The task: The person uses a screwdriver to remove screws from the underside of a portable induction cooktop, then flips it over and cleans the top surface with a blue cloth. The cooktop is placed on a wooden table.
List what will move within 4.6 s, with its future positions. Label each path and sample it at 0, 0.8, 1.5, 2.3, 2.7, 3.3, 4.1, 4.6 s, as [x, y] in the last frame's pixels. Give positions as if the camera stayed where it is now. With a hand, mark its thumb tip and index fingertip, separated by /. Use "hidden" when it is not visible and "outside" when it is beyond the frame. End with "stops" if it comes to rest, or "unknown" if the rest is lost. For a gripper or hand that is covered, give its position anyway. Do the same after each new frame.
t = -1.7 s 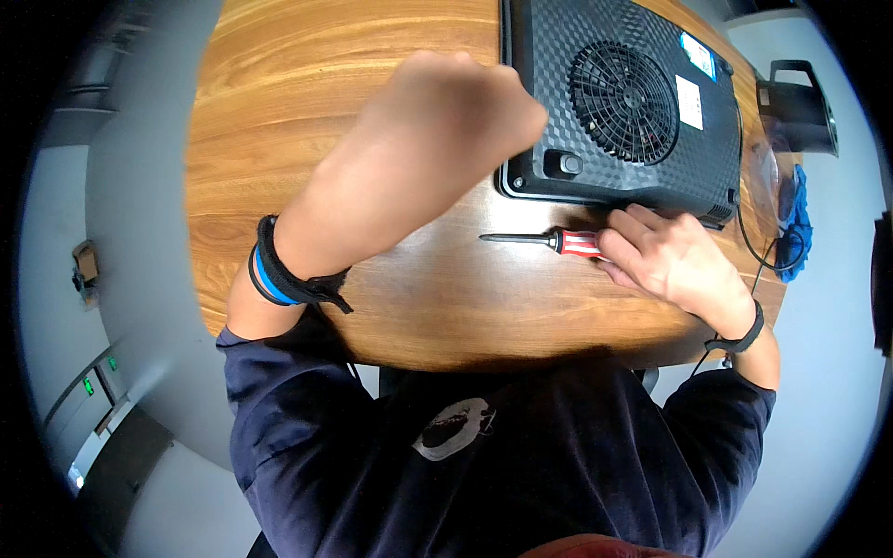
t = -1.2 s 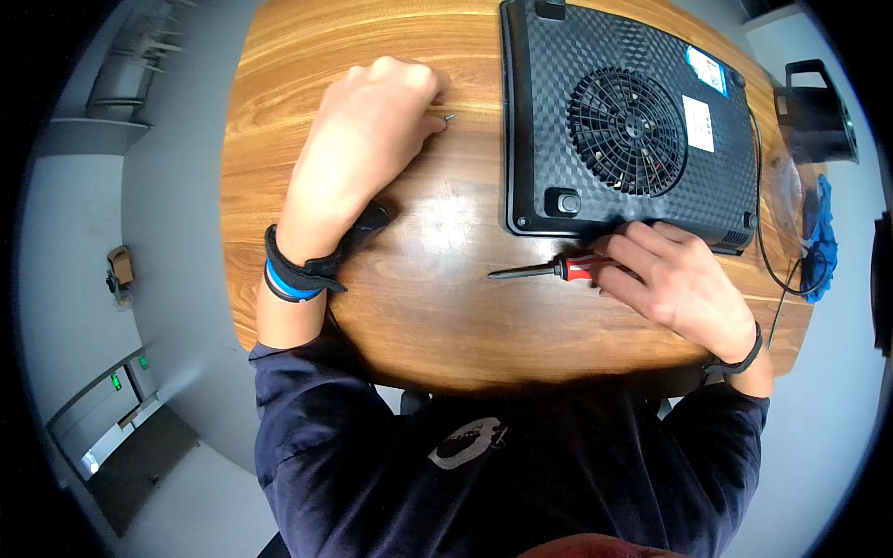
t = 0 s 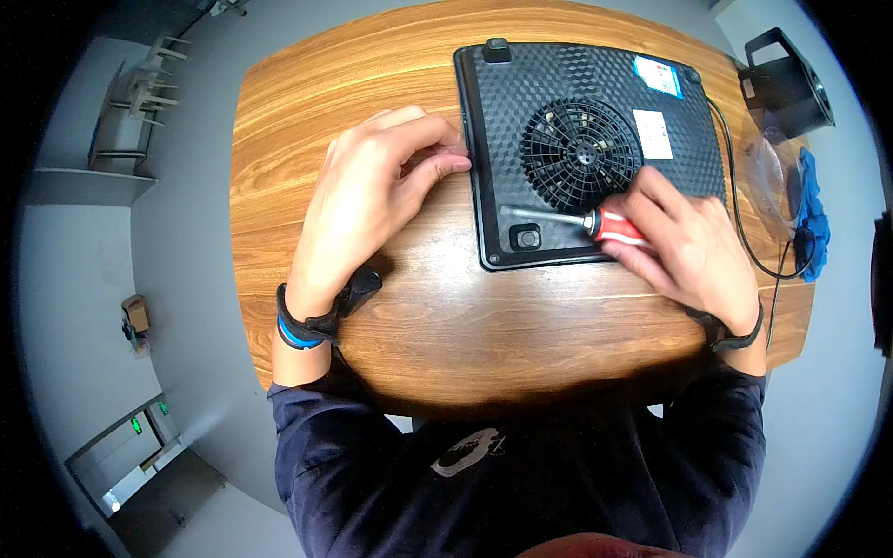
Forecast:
black induction cooktop: [603, 148] [603, 148] [603, 148] [603, 148] [603, 148] [603, 148] [603, 169] [605, 163]
flag-patterned screwdriver: [608, 225] [611, 205] [609, 206] [606, 208] [608, 206] [627, 199] [651, 86] [596, 52]
small metal screw: hidden [500, 180] [502, 184] [498, 185] [504, 186] [514, 175] [542, 45] [507, 40]
left hand: [454, 158]/[450, 151] [482, 190]/[475, 187] [484, 191]/[474, 189] [487, 194]/[470, 190] [489, 193]/[468, 191] [492, 200]/[493, 132] [506, 226]/[502, 177] [483, 207]/[491, 180]
right hand: [614, 247]/[624, 216] [616, 229]/[626, 200] [613, 228]/[625, 200] [615, 228]/[624, 200] [615, 227]/[628, 196] [631, 221]/[641, 189] [656, 108]/[672, 91] [599, 64]/[613, 48]

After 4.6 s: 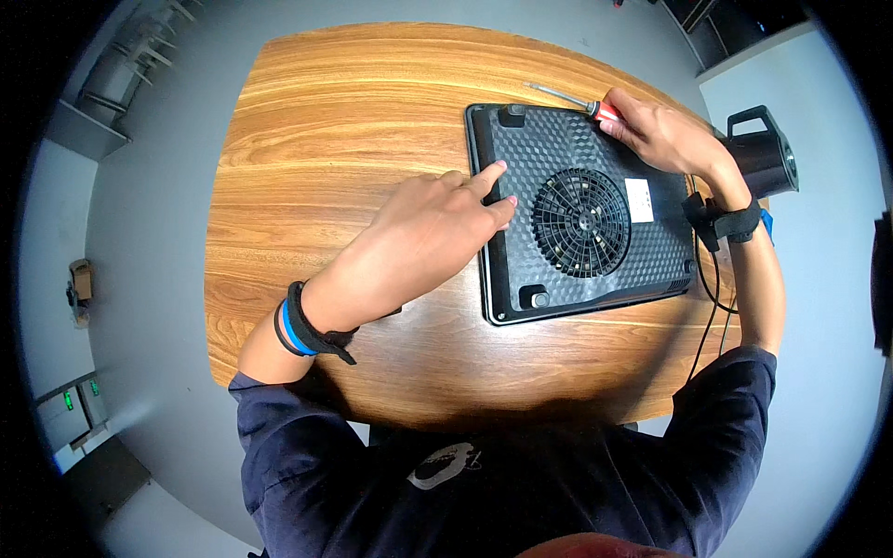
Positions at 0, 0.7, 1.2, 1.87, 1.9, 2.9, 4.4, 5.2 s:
flag-patterned screwdriver: [601, 112] [600, 101] [556, 64] [528, 46] [524, 47] [492, 27] [515, 20] [525, 35]
small metal screw: [530, 85] [520, 91] [481, 96] [474, 92] [473, 93] [466, 75] hidden hidden
left hand: [485, 231]/[494, 208] [486, 201]/[496, 183] [503, 189]/[509, 177] [511, 187]/[510, 177] [511, 187]/[509, 177] [516, 193]/[510, 172] [505, 193]/[508, 170] [503, 192]/[501, 174]
right hand: [602, 123]/[615, 110] [603, 115]/[615, 105] [585, 78]/[564, 46] [567, 51]/[534, 26] [564, 51]/[530, 26] [526, 34]/[533, 9] [524, 39]/outside [535, 21]/outside

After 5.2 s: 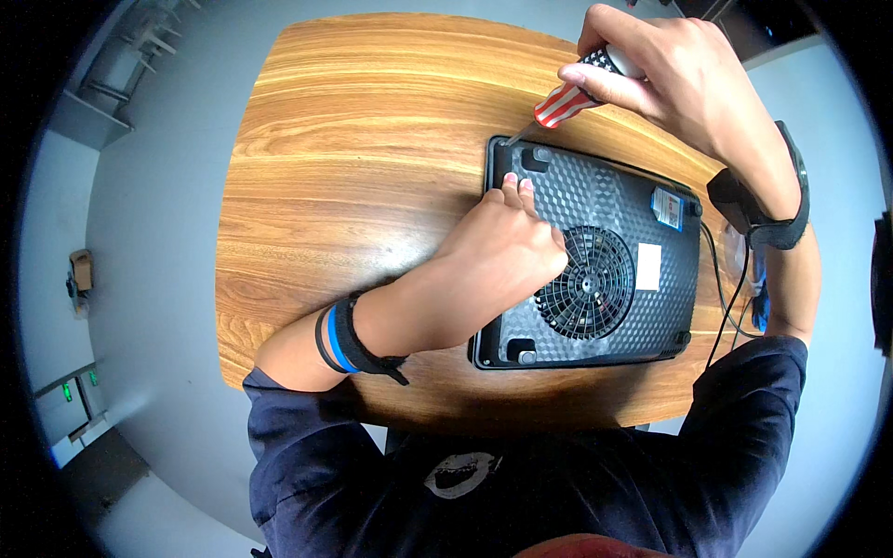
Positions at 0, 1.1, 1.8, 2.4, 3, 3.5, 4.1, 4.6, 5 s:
black induction cooktop: [596, 257] [601, 262] [603, 261] [589, 257] [589, 257] [596, 245] [601, 232] [616, 228] [644, 250]
flag-patterned screwdriver: [561, 106] [595, 146] stops
left hand: [516, 244]/[517, 225] [519, 227]/[512, 188] [511, 167]/[506, 145] [494, 166]/[472, 129] [500, 162]/[480, 124] [501, 146]/[494, 87] [491, 137]/[494, 60] [477, 157]/[481, 61] [456, 186]/[488, 108]
right hand: [574, 90]/[616, 56] [653, 170]/[644, 131] [692, 234]/[698, 200] [668, 219]/[671, 173] [676, 219]/[665, 178] [690, 218]/[690, 168] [704, 223]/[721, 156] [710, 241]/[752, 168] [720, 263]/[785, 208]

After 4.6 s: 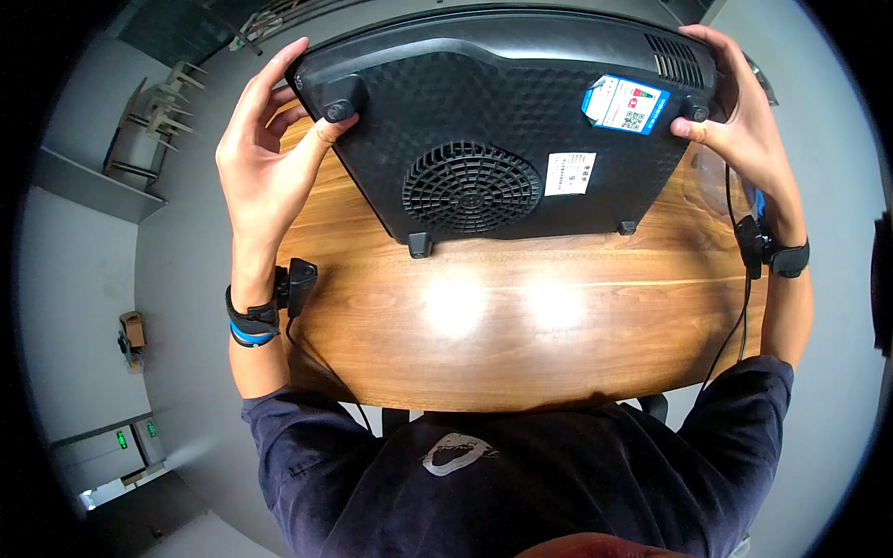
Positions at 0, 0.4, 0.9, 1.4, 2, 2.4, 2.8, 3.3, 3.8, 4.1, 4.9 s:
black induction cooktop: [508, 133] [517, 121] [527, 152] [535, 199] [517, 192] [517, 182] [511, 178] stops
left hand: [346, 117]/[307, 44] [313, 137]/[259, 61] [301, 207]/[259, 146] [342, 247]/[290, 226] [361, 257]/[334, 262] [363, 252]/[374, 223] [372, 246]/[407, 216] [376, 252]/[421, 219] [367, 270]/[422, 218] [367, 278]/[421, 218] [382, 288]/[398, 223]
right hand: [671, 130]/[679, 33] [694, 152]/[732, 47] [695, 201]/[770, 120] [681, 235]/[764, 184] [668, 226]/[707, 211] [671, 229]/[682, 223] [657, 239]/[648, 232] [655, 248]/[630, 234] [659, 242]/[629, 223] [676, 247]/[664, 224] [679, 267]/[685, 260]

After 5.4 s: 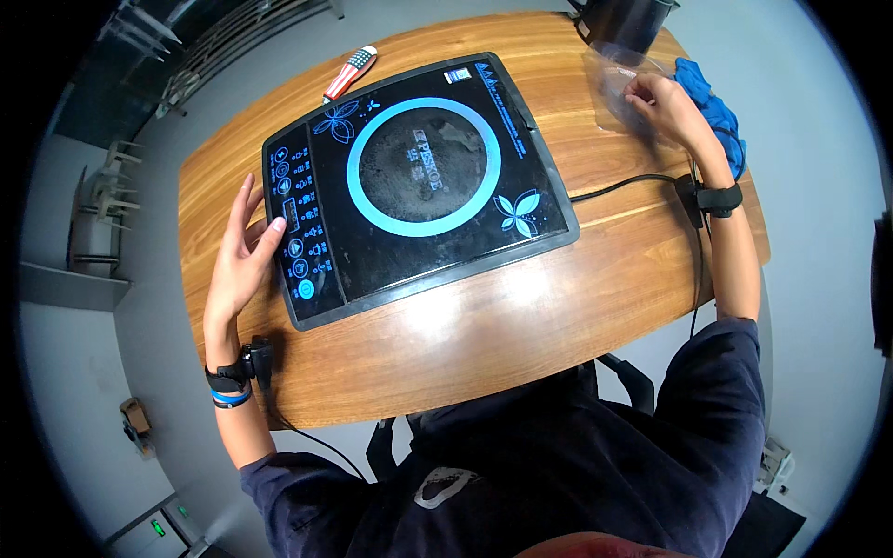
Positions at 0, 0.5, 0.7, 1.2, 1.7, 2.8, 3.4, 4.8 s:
clear plastic tray: [628, 95] [628, 95] [628, 95] [628, 95] [628, 95] [628, 95] [628, 95] [656, 95]
black power cord with plug: [656, 177] [656, 177] [656, 177] [656, 177] [724, 178] [722, 99] [527, 26] [548, 111]
left hand: [276, 221]/[254, 177] [291, 211]/[264, 175] [286, 214]/[266, 180] [285, 223]/[256, 186] [513, 275]/[543, 179] [553, 255]/[561, 182] [457, 164]/[471, 91] [536, 148]/[518, 126]
right hand: [629, 96]/[632, 91] [571, 206]/[547, 177] [569, 210]/[543, 178] [583, 206]/[557, 169] [732, 149]/[719, 132] [661, 119]/[651, 108] [499, 41]/[488, 40] [670, 117]/[660, 101]

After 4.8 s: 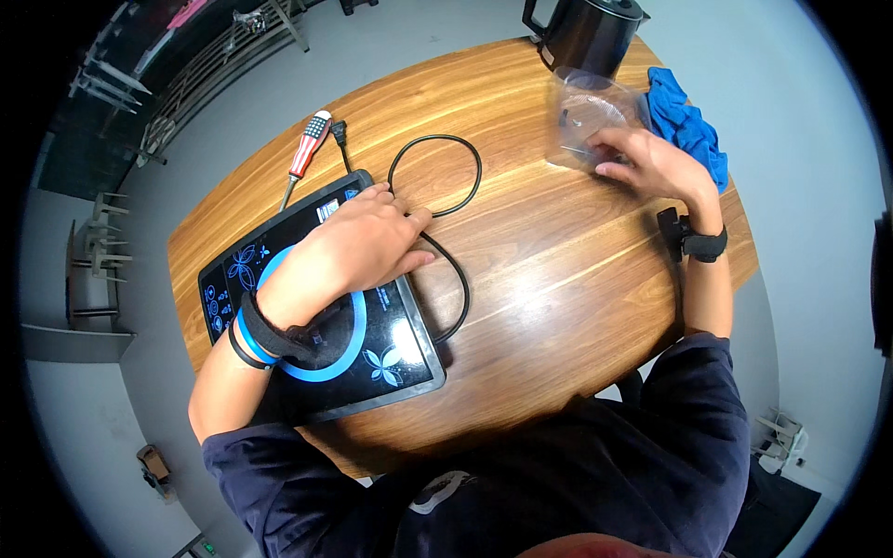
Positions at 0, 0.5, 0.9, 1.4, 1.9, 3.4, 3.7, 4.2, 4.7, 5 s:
black induction cooktop: [318, 304] [318, 304] [318, 304] [318, 304] [318, 304] [347, 343] [349, 343] [337, 337] stops
small metal screw: hidden hidden hidden hidden hidden hidden hidden [343, 271] [454, 252] hidden
clear plastic tray: [596, 123] [543, 162] [529, 188] [528, 179] [535, 145] stops
left hand: [429, 256]/[413, 227] [425, 255]/[409, 229] [419, 264]/[409, 234] [419, 261]/[409, 232] [365, 252]/[370, 185] [211, 287]/[207, 275] [212, 285]/[210, 278] [336, 280]/[312, 274] [455, 262]/[444, 237] [459, 312]/[460, 259]
right hand: [601, 165]/[590, 144] [549, 224]/[538, 200] [523, 258]/[517, 230] [538, 240]/[519, 219] [557, 191]/[534, 167] [425, 265]/[403, 213] [420, 267]/[403, 210] [396, 270]/[377, 254] [479, 250]/[468, 236] [526, 152]/[530, 140]

